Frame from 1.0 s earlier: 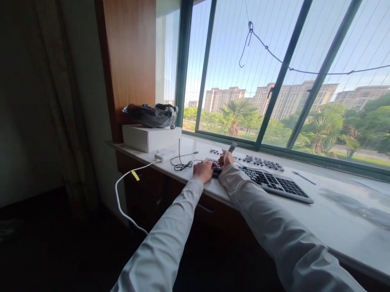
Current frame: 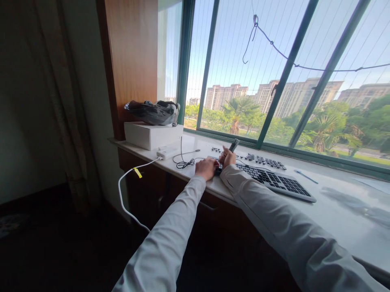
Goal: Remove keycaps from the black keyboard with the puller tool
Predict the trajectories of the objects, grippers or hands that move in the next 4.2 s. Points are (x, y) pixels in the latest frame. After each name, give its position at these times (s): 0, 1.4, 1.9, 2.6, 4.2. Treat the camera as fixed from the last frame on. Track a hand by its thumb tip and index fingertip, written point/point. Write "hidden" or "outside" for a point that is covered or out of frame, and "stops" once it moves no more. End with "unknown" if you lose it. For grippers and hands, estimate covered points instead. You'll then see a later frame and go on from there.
dark gray keycap puller: (232, 149) (242, 152) (236, 145) (239, 150) (236, 151)
right hand: (223, 146)/(229, 156) (237, 144)/(236, 154) (228, 140)/(229, 148) (232, 144)/(233, 150) (227, 149)/(229, 154)

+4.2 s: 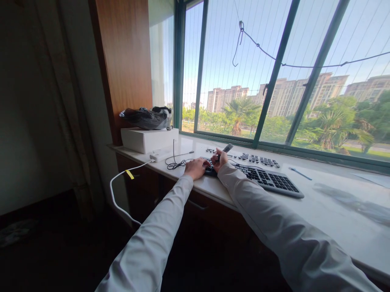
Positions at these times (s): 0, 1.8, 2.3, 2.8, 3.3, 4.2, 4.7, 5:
dark gray keycap puller: (225, 151) hidden (232, 149) (238, 143) (228, 144) (208, 157) (205, 158) (204, 158)
left hand: (209, 165)/(210, 166) (210, 166)/(209, 164) (208, 162)/(207, 164) (206, 159)/(205, 160) (206, 158)/(206, 159) (203, 160)/(203, 158) (201, 160)/(200, 157) (201, 160)/(200, 157)

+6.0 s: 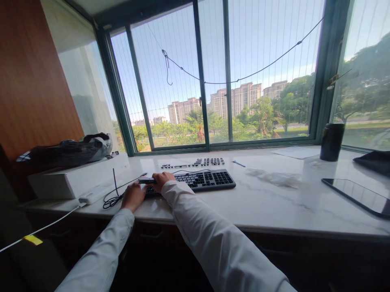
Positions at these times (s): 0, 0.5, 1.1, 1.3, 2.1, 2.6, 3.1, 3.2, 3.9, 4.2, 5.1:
dark gray keycap puller: (149, 182) (167, 169) (203, 193) (204, 196) (200, 195) (198, 195) (197, 195) (197, 194) (203, 184) (206, 181) (184, 157)
left hand: (150, 184)/(148, 179) (151, 183)/(151, 180) (155, 182)/(158, 180) (154, 179)/(156, 177) unknown
right hand: (151, 185)/(154, 180) (173, 171)/(173, 169) (201, 187)/(202, 187) (199, 188)/(200, 190) (200, 188)/(202, 190) (199, 189)/(200, 191) (199, 188)/(200, 190) (199, 187)/(200, 189) (203, 181)/(203, 182) (208, 182)/(204, 178) (175, 158)/(178, 166)

